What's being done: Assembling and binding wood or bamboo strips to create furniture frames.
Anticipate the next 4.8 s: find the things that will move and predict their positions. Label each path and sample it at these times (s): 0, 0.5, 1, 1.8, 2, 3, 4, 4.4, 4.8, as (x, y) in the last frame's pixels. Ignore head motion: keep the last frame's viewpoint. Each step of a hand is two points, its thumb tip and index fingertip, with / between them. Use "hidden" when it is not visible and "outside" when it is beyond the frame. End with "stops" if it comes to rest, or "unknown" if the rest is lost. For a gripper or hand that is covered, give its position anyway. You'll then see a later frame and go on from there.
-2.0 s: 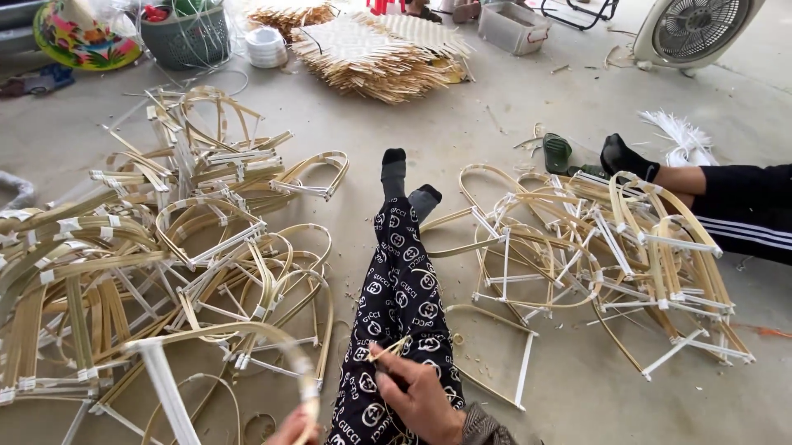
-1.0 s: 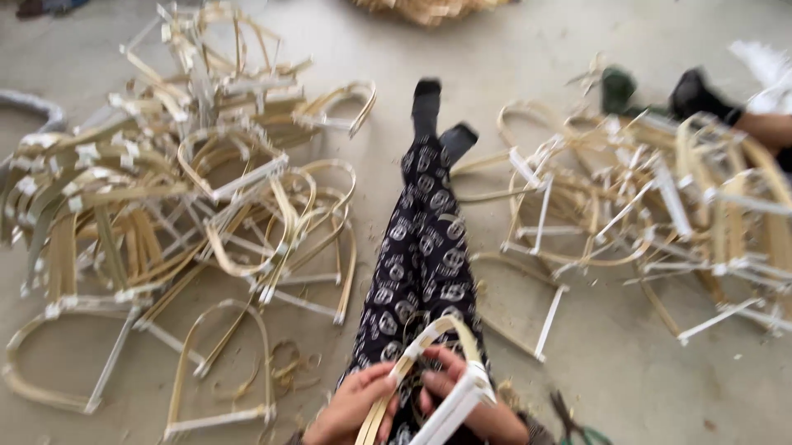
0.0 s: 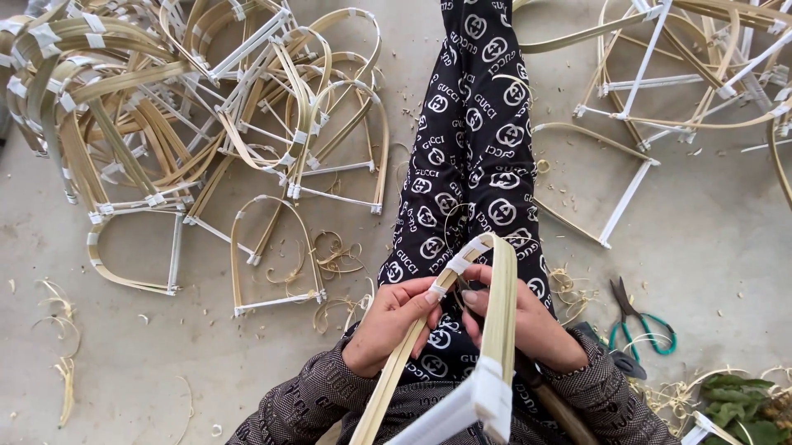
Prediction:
arched bamboo frame with white bindings: (448, 344) (454, 343) (450, 345) (440, 333) (459, 326) (438, 319) (479, 307) (469, 284) (466, 292)
knife with long wooden handle: (530, 377) (533, 382) (533, 390) (534, 383) (518, 388) (528, 399) (492, 370) (523, 378) (525, 384)
left hand: (434, 293)/(455, 283) (430, 292)/(451, 280) (431, 294)/(452, 286) (424, 305)/(442, 292) (430, 300)/(450, 293) (428, 312)/(448, 311) (425, 308)/(439, 305) (419, 313)/(435, 307) (418, 317)/(434, 312)
right hand: (465, 298)/(452, 280) (458, 300)/(444, 284) (456, 303)/(440, 282) (467, 296)/(463, 264) (456, 304)/(445, 287) (451, 311)/(438, 319) (444, 313)/(435, 297) (457, 305)/(448, 279) (456, 301)/(458, 275)

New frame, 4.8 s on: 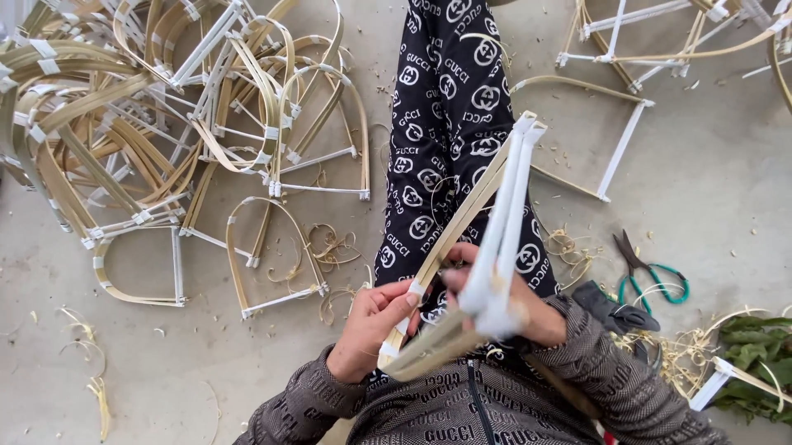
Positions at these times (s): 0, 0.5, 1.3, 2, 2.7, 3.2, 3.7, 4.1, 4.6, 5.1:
arched bamboo frame with white bindings: (460, 266) (458, 254) (450, 259) (448, 255) (449, 256) (463, 269) (455, 279) (462, 298) (451, 317) (460, 320)
knife with long wooden handle: (526, 352) (535, 344) (523, 347) (538, 344) (543, 334) (531, 347) (542, 319) (560, 321) (547, 332) (544, 330)
left hand: (414, 298)/(431, 290) (411, 301)/(429, 296) (407, 301)/(423, 291) (407, 296)/(423, 287) (405, 310)/(424, 303) (415, 292)/(436, 288) (404, 305)/(425, 299) (402, 311)/(424, 300) (404, 306)/(427, 290) (398, 300)/(425, 288)
right hand: (448, 278)/(448, 250) (458, 267)/(450, 248) (450, 277)/(449, 246) (465, 262)/(455, 233) (469, 251)/(463, 242) (454, 274)/(443, 255) (480, 237)/(472, 223) (491, 227)/(482, 222) (474, 251)/(461, 242) (481, 244)/(460, 244)

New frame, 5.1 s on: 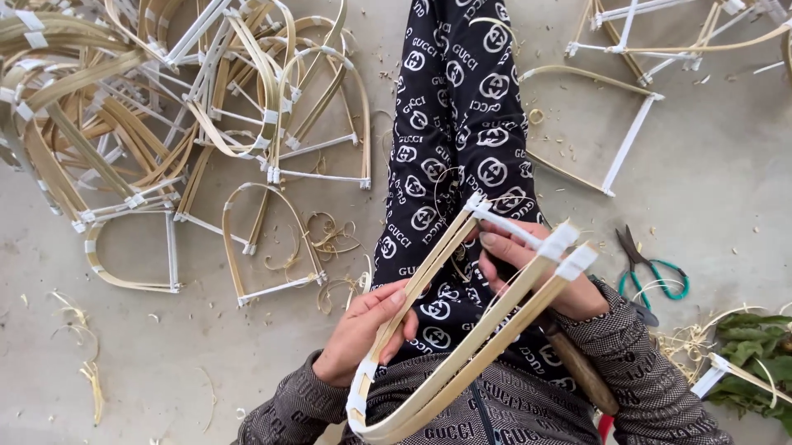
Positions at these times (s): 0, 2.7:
arched bamboo frame with white bindings: (460, 315) (574, 145)
left hand: (398, 294)/(425, 282) (430, 190)/(431, 170)
right hand: (485, 239)/(463, 238) (657, 195)/(631, 180)

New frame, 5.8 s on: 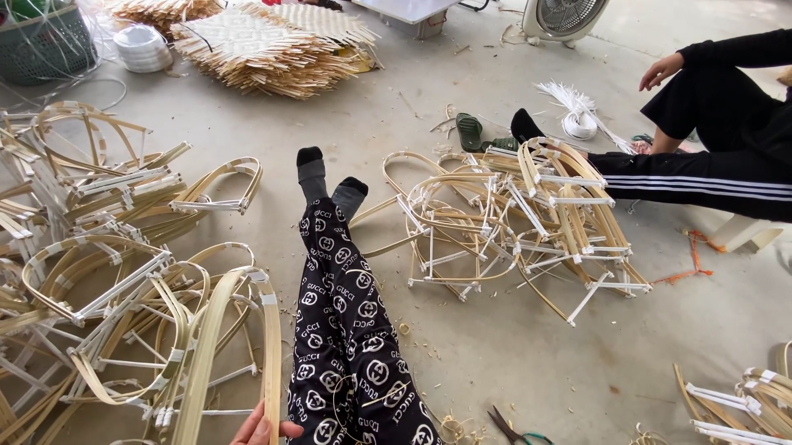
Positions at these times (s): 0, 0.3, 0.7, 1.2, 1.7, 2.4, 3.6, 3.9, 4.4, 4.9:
arched bamboo frame with white bindings: (229, 358) (231, 374) (288, 371) (310, 382) (295, 337) (367, 417) (408, 444) (420, 439) outside outside
knife with long wooden handle: hidden hidden outside outside outside (451, 441) outside outside outside outside
left hand: (267, 422)/(271, 399) (267, 433)/(276, 404) (305, 424)/(321, 392) (315, 424)/(331, 391) (320, 401)/(308, 388) outside outside outside outside outside

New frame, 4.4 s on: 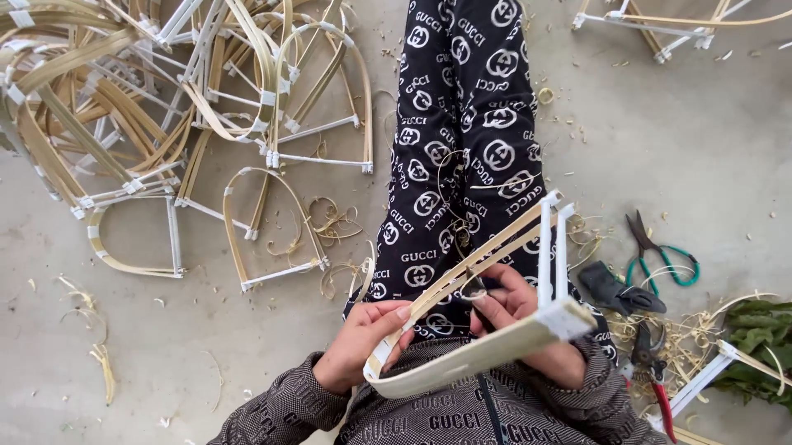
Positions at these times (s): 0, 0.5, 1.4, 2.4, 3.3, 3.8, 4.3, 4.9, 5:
arched bamboo frame with white bindings: (489, 309) (548, 319) (524, 340) (522, 358) (521, 355) (485, 366) (503, 378) (497, 374) (504, 372)
knife with long wooden handle: (495, 324) (479, 375) (491, 373) (488, 383) (488, 386) (530, 362) (495, 393) (506, 387) (504, 387)
left hand: (407, 310)/(425, 308) (433, 299)/(454, 299) (420, 338)/(441, 341) (440, 336)/(459, 341) (441, 342)/(458, 354) (413, 354)/(433, 354) (429, 358)/(450, 362) (445, 344)/(466, 341) (449, 345)/(471, 342)
right hand: (469, 305)/(464, 286) (459, 328)/(455, 294) (476, 329)/(467, 310) (471, 352)/(469, 319) (472, 359)/(468, 327) (515, 323)/(510, 294) (480, 363)/(474, 339) (489, 353)/(485, 324) (485, 356)/(482, 326)

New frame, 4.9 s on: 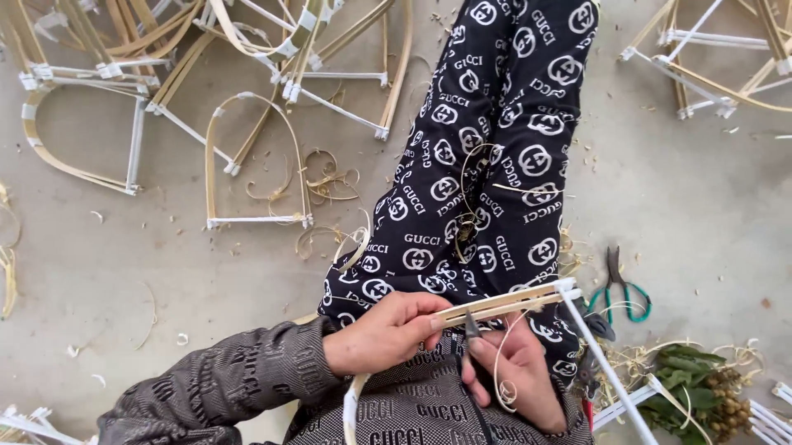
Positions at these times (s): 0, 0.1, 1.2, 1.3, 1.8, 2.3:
arched bamboo frame with white bindings: (489, 365) (497, 364) (450, 364) (465, 358) (450, 376) (437, 376)
knife with long wooden handle: (485, 377) (484, 376) (515, 376) (499, 374) (481, 385) (495, 385)
left hand: (444, 324)/(462, 326) (448, 326)/(467, 328) (438, 315)/(450, 325) (452, 313)/(462, 322) (434, 336)/(440, 347) (417, 333)/(426, 344)
right hand: (478, 341)/(477, 313) (473, 344)/(474, 315) (506, 334)/(507, 302) (492, 338)/(494, 302) (477, 350)/(469, 324) (487, 346)/(490, 300)

